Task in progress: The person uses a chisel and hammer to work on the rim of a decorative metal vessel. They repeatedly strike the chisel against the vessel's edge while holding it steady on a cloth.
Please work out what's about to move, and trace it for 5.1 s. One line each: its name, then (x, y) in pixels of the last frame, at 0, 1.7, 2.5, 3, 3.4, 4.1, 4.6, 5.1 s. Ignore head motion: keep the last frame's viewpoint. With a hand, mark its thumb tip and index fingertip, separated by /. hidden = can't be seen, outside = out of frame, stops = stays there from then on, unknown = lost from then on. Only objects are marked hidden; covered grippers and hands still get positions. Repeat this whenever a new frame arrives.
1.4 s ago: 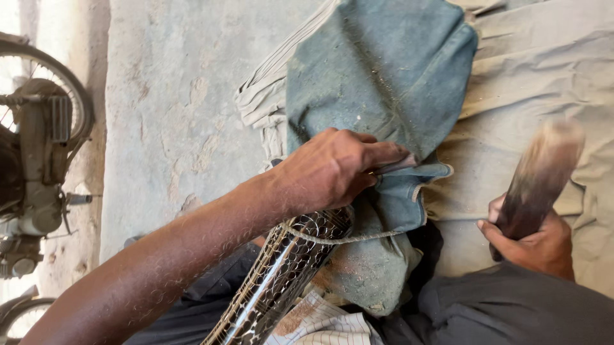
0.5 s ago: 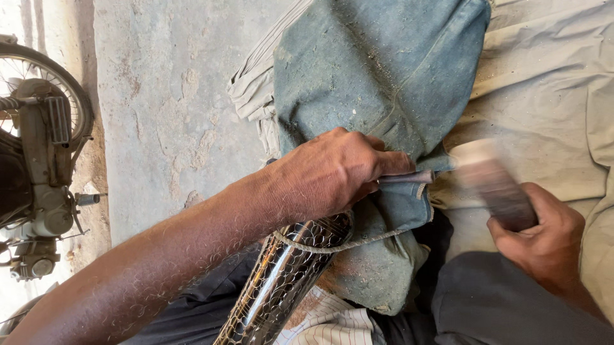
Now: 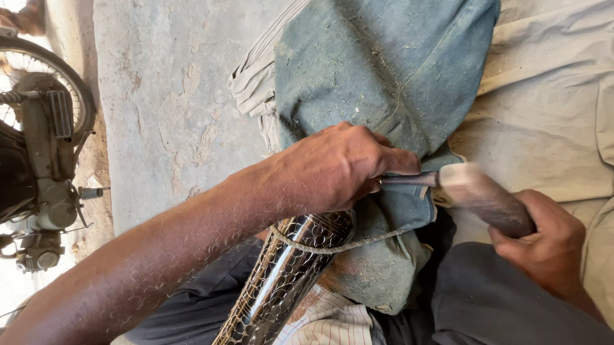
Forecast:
wooden mallet stick: (487, 199) hidden (596, 187) (532, 103) (590, 112) (527, 150) (587, 134) (597, 195)
small metal chisel: (410, 179) (409, 180) (366, 140) (367, 142) (368, 143) (370, 150) (372, 151) (365, 143)
left hand: (396, 168)/(424, 168) (384, 178)/(420, 175) (355, 164)/(367, 140) (356, 169)/(371, 129) (355, 172)/(374, 128) (355, 174)/(383, 130) (353, 178)/(386, 137) (347, 169)/(371, 134)
right hand: (491, 227)/(504, 212) (476, 203)/(485, 188) (550, 199)/(553, 196) (536, 180)/(540, 145) (550, 177)/(555, 158) (593, 188)/(592, 168) (554, 191)/(564, 179) (563, 185)/(586, 175)

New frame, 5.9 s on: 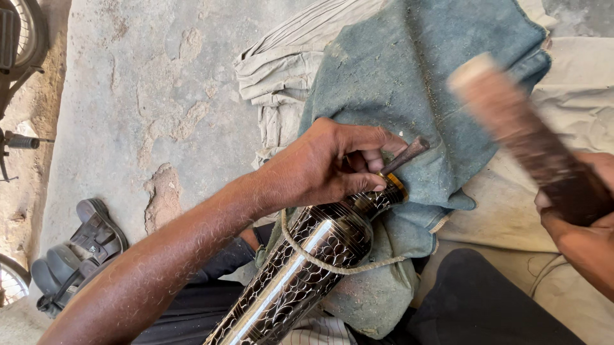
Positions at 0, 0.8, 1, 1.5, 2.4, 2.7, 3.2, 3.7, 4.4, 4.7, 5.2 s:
wooden mallet stick: (530, 142) (522, 170) (525, 161) (585, 136) (597, 129) (514, 117) (594, 51) (571, 214) (587, 114) (552, 137) (548, 133)
small metal chisel: (404, 156) (405, 157) (404, 155) (402, 154) (403, 149) (404, 152) (376, 143) (400, 149) (408, 155) stops
left hand: (382, 189)/(411, 143) (384, 185)/(409, 144) (383, 183)/(408, 142) (382, 184)/(407, 144) (382, 184)/(401, 140) (382, 185)/(403, 142) (374, 182)/(369, 149) (380, 183)/(395, 142) (385, 187)/(406, 146) (386, 188)/(404, 141) (384, 187)/(409, 142)
right hand: (549, 211)/(552, 173) (559, 214)/(563, 186) (558, 213)/(561, 186) (558, 210)/(563, 189) (557, 192)/(566, 162) (552, 191)/(550, 151) (550, 158)/(558, 133) (556, 183)/(574, 179) (563, 211)/(565, 187) (558, 217)/(563, 206) (561, 205)/(561, 171)

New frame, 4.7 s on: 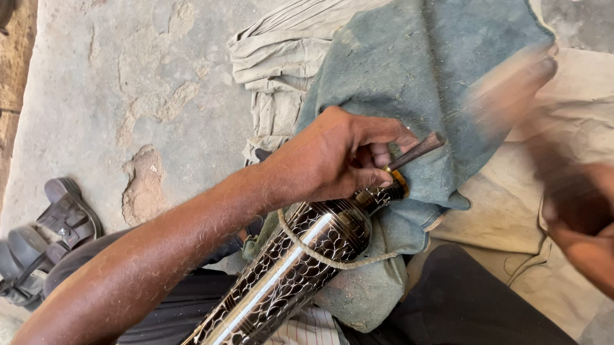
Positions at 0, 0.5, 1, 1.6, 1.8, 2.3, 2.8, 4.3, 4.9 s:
wooden mallet stick: (542, 144) (542, 138) (601, 152) (580, 131) (585, 214) (559, 141) (544, 142) (569, 138) (592, 240)
small metal chisel: (415, 152) (415, 150) (416, 149) (415, 152) (414, 150) (415, 152) (414, 149) (405, 143) (414, 152)
right hand: (541, 220)/(546, 210) (549, 209)/(551, 176) (547, 207)/(557, 173) (554, 210)/(555, 193) (550, 199)/(580, 164) (552, 214)/(560, 199) (560, 210)/(566, 203) (566, 214)/(567, 205) (581, 195)/(594, 186)

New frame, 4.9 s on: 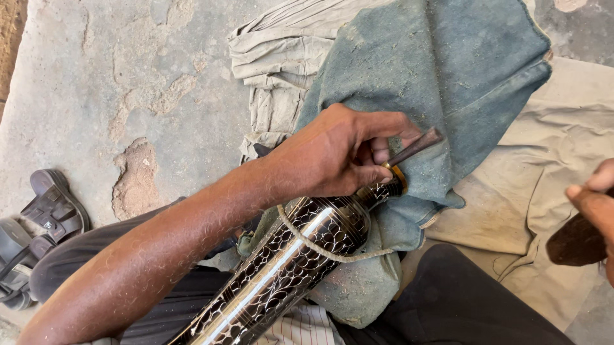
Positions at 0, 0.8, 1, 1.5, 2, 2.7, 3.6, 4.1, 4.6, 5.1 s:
wooden mallet stick: (579, 240) (611, 163) (529, 183) (577, 172) (610, 209) (535, 181) outside (592, 208) (525, 204) (583, 231)
small metal chisel: (414, 148) (433, 162) (433, 163) (435, 163) (434, 163) (431, 163) (425, 161) (442, 185) (453, 181) (454, 184)
left hand: (390, 177)/(417, 136) (406, 181)/(439, 146) (399, 181)/(438, 147) (406, 171)/(438, 148) (404, 180)/(447, 148) (404, 180)/(449, 148) (406, 175)/(436, 158) (416, 191)/(447, 174) (424, 191)/(463, 172) (422, 193)/(460, 170)
right hand: (569, 197)/(581, 188) (566, 230)/(586, 208) (552, 231)/(555, 221) (548, 229)/(560, 208) (542, 225)/(555, 210) (539, 229)/(552, 213) (589, 213)/outside (527, 236)/(558, 216) (521, 250)/(538, 245) (527, 245)/(545, 230)

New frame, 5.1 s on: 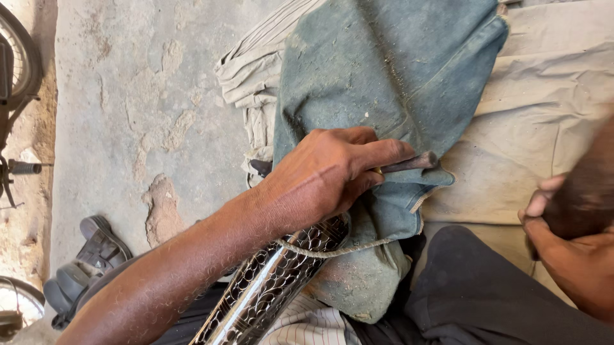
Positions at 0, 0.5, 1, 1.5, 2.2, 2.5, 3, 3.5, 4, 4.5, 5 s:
wooden mallet stick: (587, 187) (508, 179) (580, 207) (510, 178) (580, 161) (582, 186) (590, 190) (575, 214) (586, 164) (585, 215) (524, 167)
small metal chisel: (409, 164) (404, 165) (404, 166) (401, 162) (401, 162) (402, 159) (403, 158) (402, 157) (402, 156) (398, 155) (400, 161)
right hand: (531, 213)/(546, 193) (530, 221)/(537, 192) (539, 211)/(562, 188) (527, 218)/(533, 198) (539, 217)/(541, 205) (530, 216)/(537, 202) (543, 202)/(549, 197) (543, 204)/(551, 189) (544, 218)/(543, 206) (557, 211)/(558, 199) (542, 215)/(549, 199)

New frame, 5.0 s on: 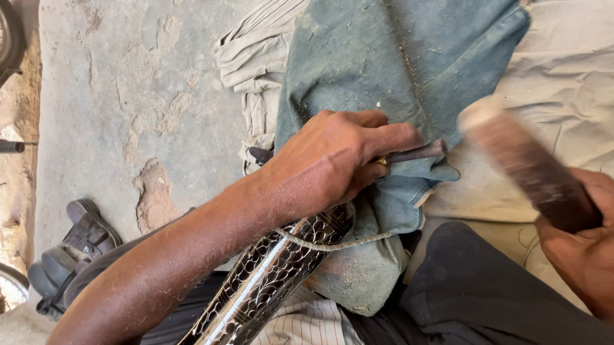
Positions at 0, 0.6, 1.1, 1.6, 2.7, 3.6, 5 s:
wooden mallet stick: (530, 165) (584, 189) (565, 155) (598, 203) (597, 204) (585, 159) (551, 222)
small metal chisel: (416, 153) (414, 150) (411, 148) (413, 145) (406, 140) (417, 149) (370, 95)
left hand: (385, 170)/(419, 139) (389, 164)/(421, 135) (389, 170)/(417, 129) (388, 167)/(411, 131) (383, 167)/(406, 125) (389, 165)/(423, 129) (375, 138)/(371, 117)
right hand: (545, 214)/(553, 198) (533, 208)/(553, 191) (561, 200)/(568, 191) (572, 192)/(581, 172) (561, 197)/(581, 184) (538, 196)/(556, 177) (574, 196)/(586, 192)

